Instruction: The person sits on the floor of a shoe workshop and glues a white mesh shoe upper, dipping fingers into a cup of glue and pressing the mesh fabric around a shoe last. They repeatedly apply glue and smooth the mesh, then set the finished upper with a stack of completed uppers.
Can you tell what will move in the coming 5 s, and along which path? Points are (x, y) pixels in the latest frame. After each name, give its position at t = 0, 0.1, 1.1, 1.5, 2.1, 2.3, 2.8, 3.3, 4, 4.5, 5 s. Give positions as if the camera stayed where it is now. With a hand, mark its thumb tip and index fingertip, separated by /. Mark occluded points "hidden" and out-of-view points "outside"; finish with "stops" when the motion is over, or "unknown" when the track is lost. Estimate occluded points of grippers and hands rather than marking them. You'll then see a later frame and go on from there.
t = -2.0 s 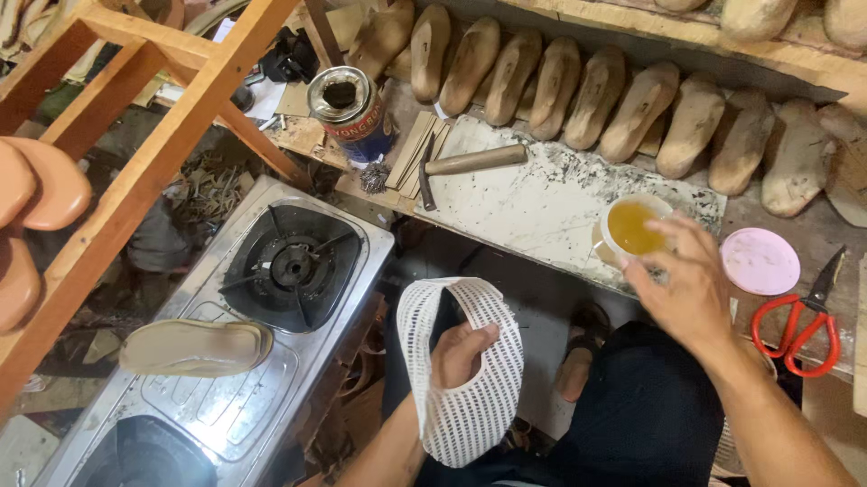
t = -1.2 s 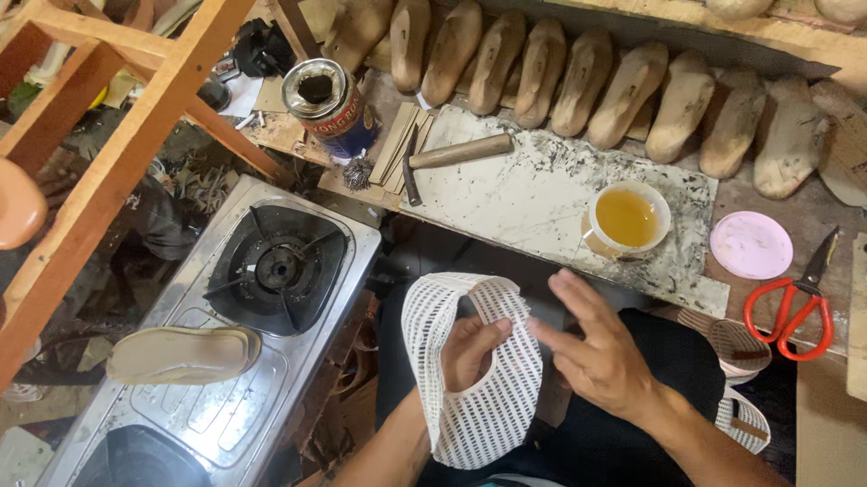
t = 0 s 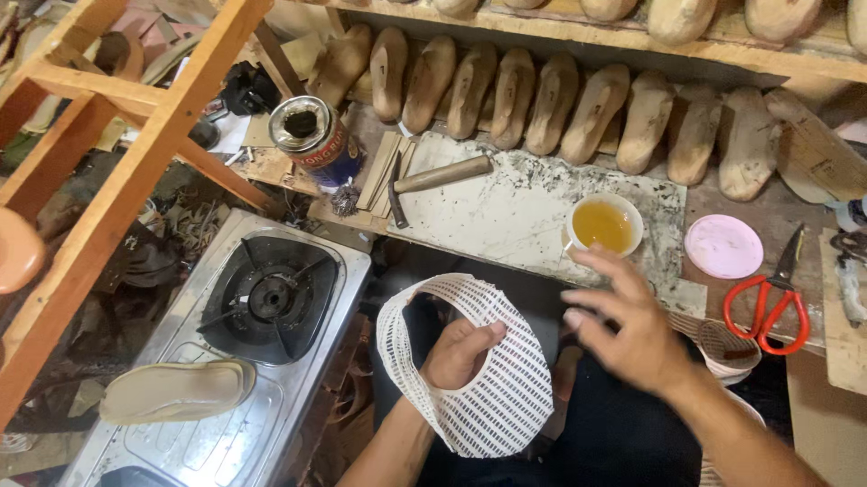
white mesh shoe upper: (471, 368) (477, 369) (471, 387) (473, 387) (467, 388) (471, 395) (474, 404) (457, 391) (476, 409) (471, 411) (466, 399)
left hand: (498, 327)/(517, 340) (506, 330)/(526, 344) (494, 343)/(513, 349) (496, 343)/(517, 345) (496, 340)/(517, 332) (507, 346)/(525, 341) (511, 360)/(529, 350) (496, 354)/(511, 347) (509, 373)/(529, 365) (511, 378)/(530, 368) (505, 357)/(522, 352)
right hand: (574, 318)/(573, 301) (562, 342)/(549, 313) (582, 269)/(597, 236) (563, 345)/(548, 317) (560, 347)/(543, 317) (548, 367)/(545, 316) (564, 362)/(527, 336) (579, 327)/(557, 303) (550, 356)/(516, 342) (561, 352)/(526, 339) (567, 356)/(535, 340)

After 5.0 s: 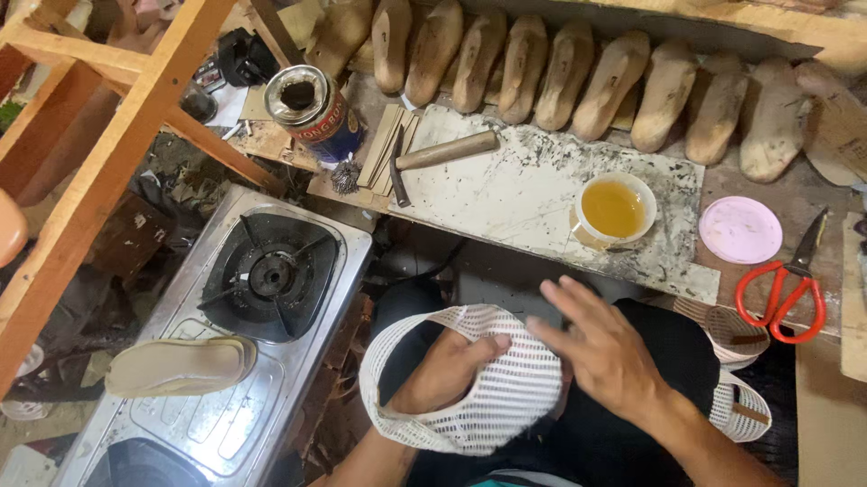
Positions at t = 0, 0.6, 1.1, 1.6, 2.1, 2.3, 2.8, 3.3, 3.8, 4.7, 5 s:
white mesh shoe upper: (466, 381) (468, 390) (461, 391) (472, 405) (469, 386) (468, 385) (480, 384) (465, 376) (474, 374) stops
left hand: (507, 340)/(524, 335) (494, 374)/(503, 345) (493, 342)/(514, 349) (516, 372)/(540, 364) (488, 337)/(508, 343) (488, 331)/(505, 326) (504, 342)/(529, 326) (479, 325)/(506, 328) (481, 329)/(497, 311) (479, 324)/(496, 312) (478, 320)/(496, 311)
right hand: (570, 340)/(538, 324) (581, 257)/(591, 224) (593, 283)/(595, 274) (562, 342)/(528, 328) (593, 245)/(604, 206) (602, 241)/(619, 216) (562, 322)/(537, 298) (585, 285)/(564, 263) (563, 302)/(565, 273) (556, 340)/(524, 308) (571, 298)/(564, 265)

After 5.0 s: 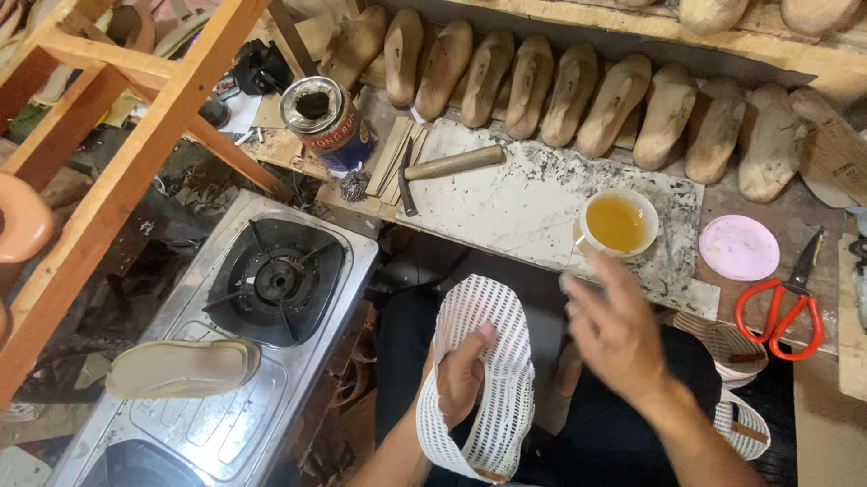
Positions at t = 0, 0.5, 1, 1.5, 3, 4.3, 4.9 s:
left hand: (482, 329)/(501, 321) (489, 340)/(507, 324) (501, 347)/(520, 328) (510, 337)/(519, 336) (489, 333)/(500, 323) (477, 323)/(495, 329) (496, 331)/(512, 340)
right hand: (575, 310)/(568, 277) (593, 265)/(609, 256) (558, 323)/(528, 298) (537, 351)/(539, 298) (547, 352)/(532, 317) (564, 324)/(567, 297) (544, 362)/(522, 335)

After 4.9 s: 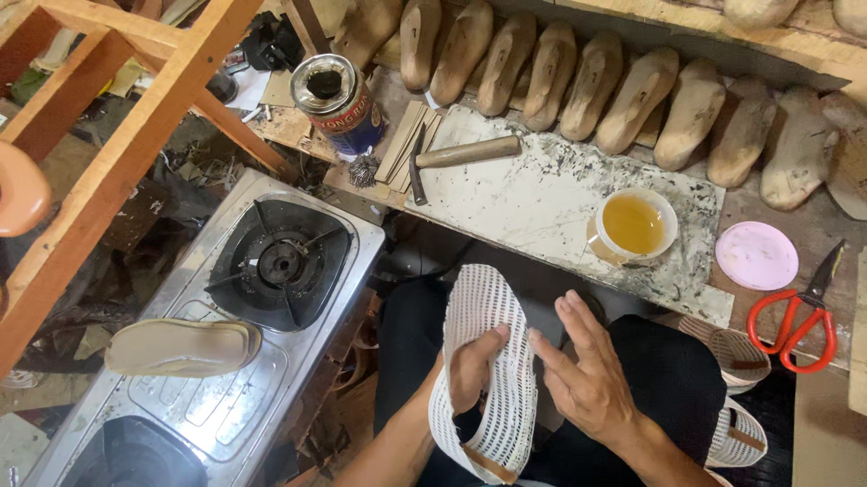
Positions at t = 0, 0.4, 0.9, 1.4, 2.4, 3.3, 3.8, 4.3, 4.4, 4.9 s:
white mesh shoe upper: (484, 373) (481, 380) (490, 371) (470, 354) (480, 328) (484, 326) (494, 327) (681, 379) (776, 429) outside
left hand: (502, 328)/(517, 337) (509, 343)/(526, 357) (505, 333)/(516, 326) (494, 337)/(507, 343) (504, 320)/(523, 317) (507, 313)/(522, 317) (519, 314)/(522, 312) (518, 335)/(525, 315) (520, 335)/(524, 317) (503, 363)/(508, 345)
right hand: (549, 361)/(529, 334) (561, 342)/(533, 313) (517, 369)/(539, 294) (611, 265)/(634, 242) (560, 351)/(537, 326) (566, 355)/(542, 334) (525, 418)/(588, 350) (675, 465)/(780, 446) outside outside

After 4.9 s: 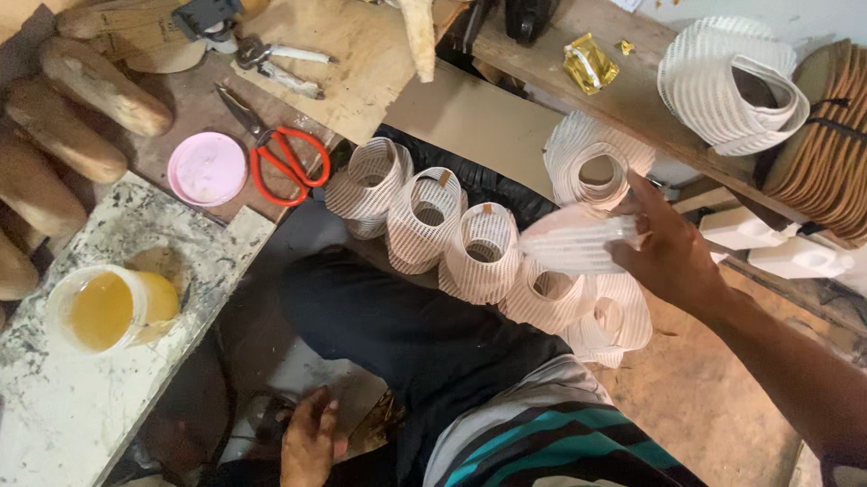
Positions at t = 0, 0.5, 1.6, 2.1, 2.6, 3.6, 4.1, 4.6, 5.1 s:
white mesh shoe upper: (580, 243) (623, 273) (615, 314) (614, 315) (614, 315) (614, 315) (614, 315) (614, 315) hidden
stack of white mesh shoe uppers: (597, 162) (597, 162) (597, 162) (597, 162) (582, 160) (590, 172) (598, 168) (612, 183) (357, 269)
left hand: (331, 400)/(322, 382) (334, 398)/(324, 385) (339, 409)/(335, 401) (347, 406)/(341, 393) (344, 415)/(336, 394) (351, 412)/(342, 390) (353, 417)/(350, 403) (358, 405)/(348, 388) (361, 391)/(349, 378)
right hand: (607, 249)/(633, 172) (643, 274)/(667, 211) (598, 291)/(635, 253) (559, 215)/(587, 153) (542, 175)/(549, 123) (595, 213)/(555, 184) (553, 196)/(579, 139) (567, 205)/(586, 131) (429, 291)/(388, 220)

